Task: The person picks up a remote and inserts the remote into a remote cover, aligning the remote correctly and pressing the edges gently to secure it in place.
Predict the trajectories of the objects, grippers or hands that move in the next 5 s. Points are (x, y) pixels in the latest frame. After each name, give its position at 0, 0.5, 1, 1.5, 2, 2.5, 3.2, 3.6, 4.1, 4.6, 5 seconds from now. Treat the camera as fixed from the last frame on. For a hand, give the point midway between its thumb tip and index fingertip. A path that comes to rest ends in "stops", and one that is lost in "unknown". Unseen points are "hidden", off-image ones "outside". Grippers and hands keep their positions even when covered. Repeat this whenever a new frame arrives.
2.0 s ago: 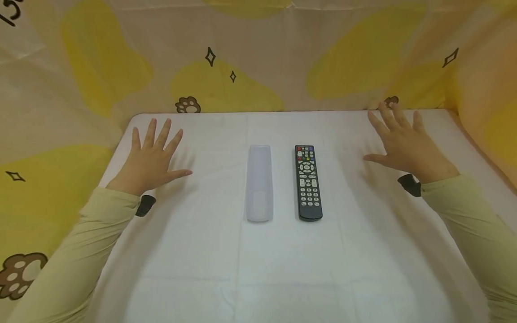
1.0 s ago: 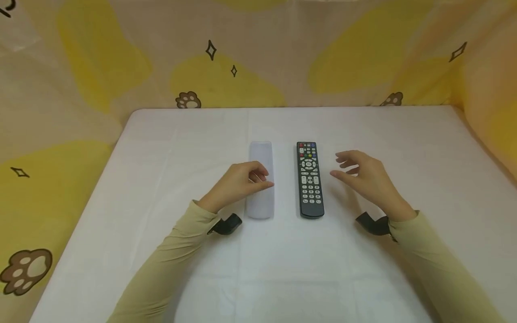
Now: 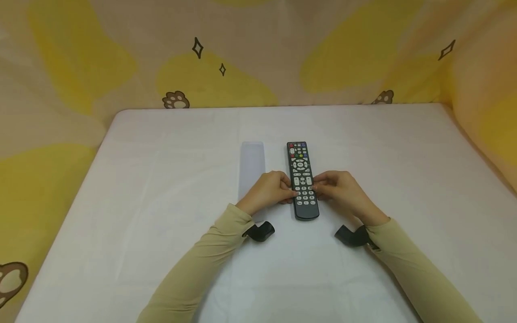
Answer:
black remote control: (302, 180) (302, 181) (302, 178) (302, 178) (303, 176) (303, 175) (303, 172) (307, 173) stops
left hand: (292, 192) (293, 193) (293, 191) (293, 192) (293, 191) (297, 189) (300, 190) (303, 189) (306, 190) (307, 193) (305, 189)

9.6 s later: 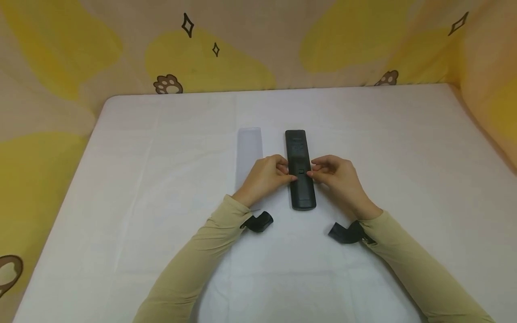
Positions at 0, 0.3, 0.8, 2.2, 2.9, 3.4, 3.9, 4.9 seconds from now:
translucent silicone remote cover: (250, 165) (250, 165) (250, 165) (254, 173) (258, 176) (259, 177) (258, 177) (254, 176)
left hand: (289, 173) (286, 171) (246, 167) (241, 177) (246, 181) (247, 182) (254, 175) (247, 174)
right hand: (307, 170) (303, 166) (283, 165) (263, 176) (264, 177) (263, 177) (259, 179) (263, 174)

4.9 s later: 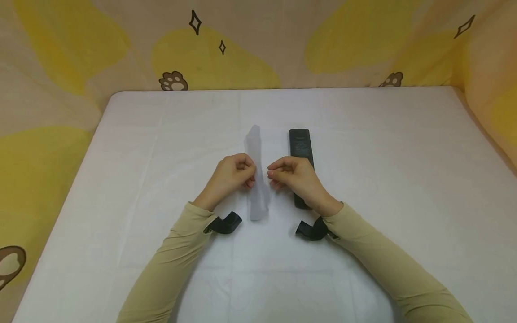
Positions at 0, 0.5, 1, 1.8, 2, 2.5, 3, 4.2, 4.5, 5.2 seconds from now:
translucent silicone remote cover: (258, 173) (261, 165) (263, 165) (259, 165) (259, 165) (257, 161) (259, 158) (262, 161) stops
left hand: (251, 171) (251, 165) (250, 164) (255, 165) (256, 165) (253, 162) (257, 159) stops
right hand: (267, 172) (270, 167) (271, 166) (270, 167) (270, 167) (273, 164) (298, 166) (307, 175) (304, 175) (302, 176)

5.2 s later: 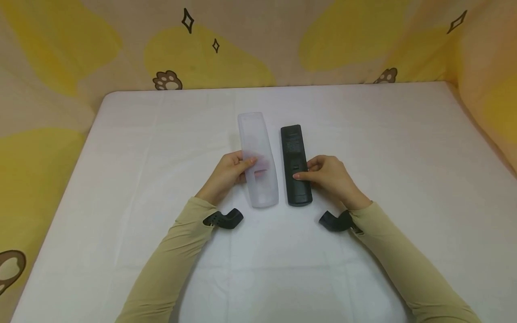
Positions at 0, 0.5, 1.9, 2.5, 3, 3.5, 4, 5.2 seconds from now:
black remote control: (296, 165) (296, 165) (297, 164) (300, 170) (299, 171) (296, 174) (294, 176) (289, 184)
translucent silicone remote cover: (258, 160) (258, 160) (253, 158) (253, 157) (248, 153) (242, 147) (240, 144) (234, 134)
left hand: (255, 160) (254, 161) (250, 158) (249, 157) (246, 150) (241, 147) (240, 144) (237, 140)
right hand: (298, 173) (301, 172) (300, 171) (303, 170) (296, 170) (294, 174) (291, 177) (285, 184)

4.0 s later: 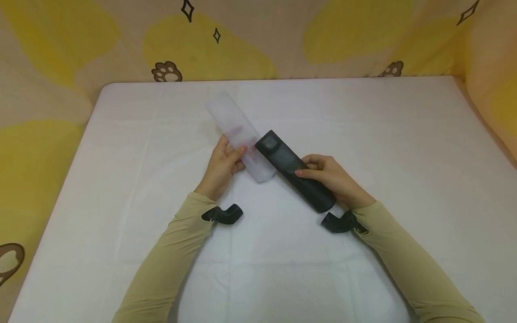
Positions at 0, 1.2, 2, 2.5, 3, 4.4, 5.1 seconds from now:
black remote control: (296, 171) (291, 179) stops
translucent silicone remote cover: (241, 137) (235, 127) (234, 125) (237, 127) (239, 127) (243, 128) (245, 129)
left hand: (241, 138) (238, 134) (242, 140) (243, 143) (248, 144) (257, 148) (258, 149)
right hand: (293, 172) (286, 179) stops

